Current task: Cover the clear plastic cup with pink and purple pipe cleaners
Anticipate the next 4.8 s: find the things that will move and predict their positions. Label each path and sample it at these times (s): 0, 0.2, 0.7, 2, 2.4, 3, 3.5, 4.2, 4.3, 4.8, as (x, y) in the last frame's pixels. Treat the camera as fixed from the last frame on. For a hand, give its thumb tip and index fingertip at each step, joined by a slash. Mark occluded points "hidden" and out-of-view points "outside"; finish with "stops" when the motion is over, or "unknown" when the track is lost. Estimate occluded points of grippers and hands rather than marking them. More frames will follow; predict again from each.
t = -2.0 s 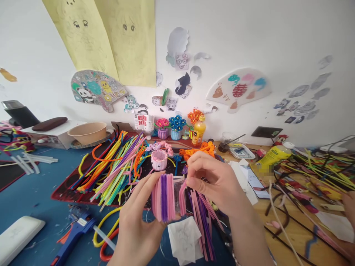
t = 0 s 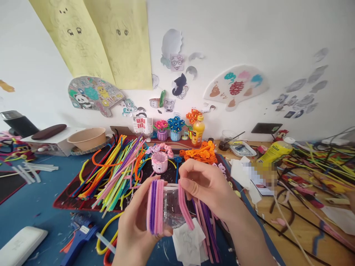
clear plastic cup with pink and purple strips: (166, 206) (165, 206) (165, 204) (169, 198) (168, 198) stops
bent pink pipe cleaner piece: (184, 205) (184, 206) (183, 203) (180, 201) (180, 201) (179, 201) (177, 201) (178, 202) (177, 202) (182, 204)
left hand: (172, 226)/(154, 179) (173, 225)/(154, 179) (175, 225)/(155, 178) (175, 218)/(158, 175) (175, 217)/(157, 176) (174, 217)/(156, 176) (172, 219)/(156, 176) (172, 222)/(159, 175) stops
right hand: (177, 185)/(182, 185) (176, 186)/(183, 185) (173, 185)/(182, 183) (172, 182)/(180, 183) (172, 179)/(180, 183) (170, 181)/(179, 183) (170, 180)/(180, 183) (171, 180)/(181, 184) (171, 182)/(181, 184) (173, 185)/(183, 185)

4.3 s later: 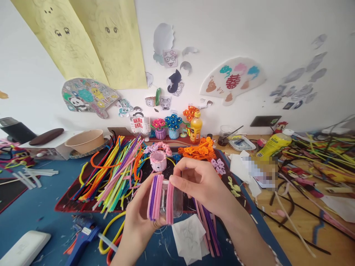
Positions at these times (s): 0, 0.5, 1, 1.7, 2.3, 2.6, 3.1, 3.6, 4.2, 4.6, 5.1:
clear plastic cup with pink and purple strips: (165, 198) (163, 199) (162, 199) (158, 200) (157, 197) (154, 196) (148, 204) (161, 193) (160, 189) stops
bent pink pipe cleaner piece: (170, 202) (175, 204) (175, 203) (169, 203) (172, 198) (175, 187) (175, 198) stops
pink pipe cleaner: hidden hidden hidden hidden hidden hidden hidden hidden (199, 203) (199, 198) (201, 211)
left hand: (168, 221)/(155, 175) (165, 221)/(155, 175) (166, 221)/(153, 175) (164, 222)/(149, 177) (161, 215)/(150, 174) (158, 210)/(143, 175) (150, 213)/(140, 189) (161, 203)/(162, 186) (189, 209)/(189, 213) (194, 204)/(191, 203) (201, 195)/(202, 205)
right hand: (164, 182)/(175, 183) (167, 185)/(178, 184) (166, 187)/(177, 183) (163, 183)/(173, 180) (162, 183)/(169, 180) (169, 170)/(174, 169) (172, 188)/(174, 192) (198, 209)/(199, 212) (200, 204)/(199, 211) (204, 206)/(201, 212) (207, 220)/(204, 216)

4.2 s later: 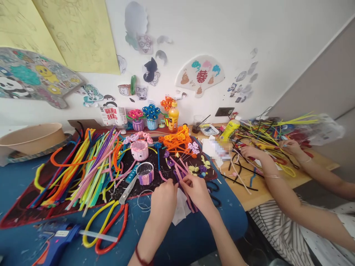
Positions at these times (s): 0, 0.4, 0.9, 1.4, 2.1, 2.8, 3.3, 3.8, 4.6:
pink pipe cleaner: (180, 180) (180, 176) (183, 184) (170, 204) (163, 203) (159, 195) (159, 196) (159, 195) (157, 178)
left hand: (173, 185)/(173, 190) (176, 182)/(174, 183) (183, 170)/(183, 179) (163, 201)/(170, 209) (163, 210)/(162, 241) (155, 206)/(155, 195) (150, 212)/(155, 196) (145, 212)/(151, 194) (153, 176)/(154, 182)
right hand: (182, 180)/(181, 186) (185, 181)/(183, 186) (188, 188)/(186, 187) (194, 197)/(189, 198) (162, 198)/(158, 202) (165, 183)/(162, 193) (165, 186)/(161, 192) (167, 184)/(164, 192) (156, 178)/(161, 185)

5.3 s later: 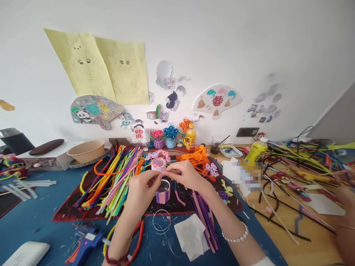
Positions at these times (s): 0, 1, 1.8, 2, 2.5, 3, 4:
pink pipe cleaner: (165, 172) (164, 174) (161, 175) (162, 177) (168, 182) (166, 180) (157, 179)
left hand: (161, 175)/(163, 179) (165, 174)/(164, 176) (161, 176)/(160, 173) (162, 176)/(161, 178) (160, 175)/(161, 172) (166, 186)/(164, 181) (154, 185)/(151, 184)
right hand: (163, 174)/(163, 177) (163, 176)/(164, 180) (165, 176)/(162, 184) (163, 178)/(160, 187) (162, 179)/(163, 186) (165, 173)/(167, 175) (162, 180)/(162, 177)

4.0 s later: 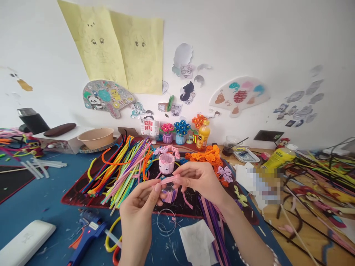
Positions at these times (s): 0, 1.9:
pink pipe cleaner: (168, 180) (169, 191)
blue hot glue gun: (90, 231) (86, 238)
left hand: (164, 187)/(160, 183) (81, 257)/(71, 249)
right hand: (174, 182)/(174, 178) (182, 189)/(180, 191)

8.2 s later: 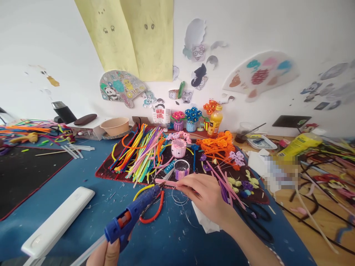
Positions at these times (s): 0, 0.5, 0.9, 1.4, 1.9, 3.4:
pink pipe cleaner: (168, 183) (176, 181) (197, 174) (204, 175) (198, 170) (194, 172)
blue hot glue gun: (129, 216) (112, 211) (116, 207) (121, 202) stops
left hand: (121, 212)/(134, 219) (107, 219)/(117, 208) unknown
right hand: (179, 187)/(179, 189) (189, 184)/(188, 187) (207, 177)/(206, 179) (209, 174)/(208, 180) (205, 170)/(205, 178) (196, 170)/(195, 173)

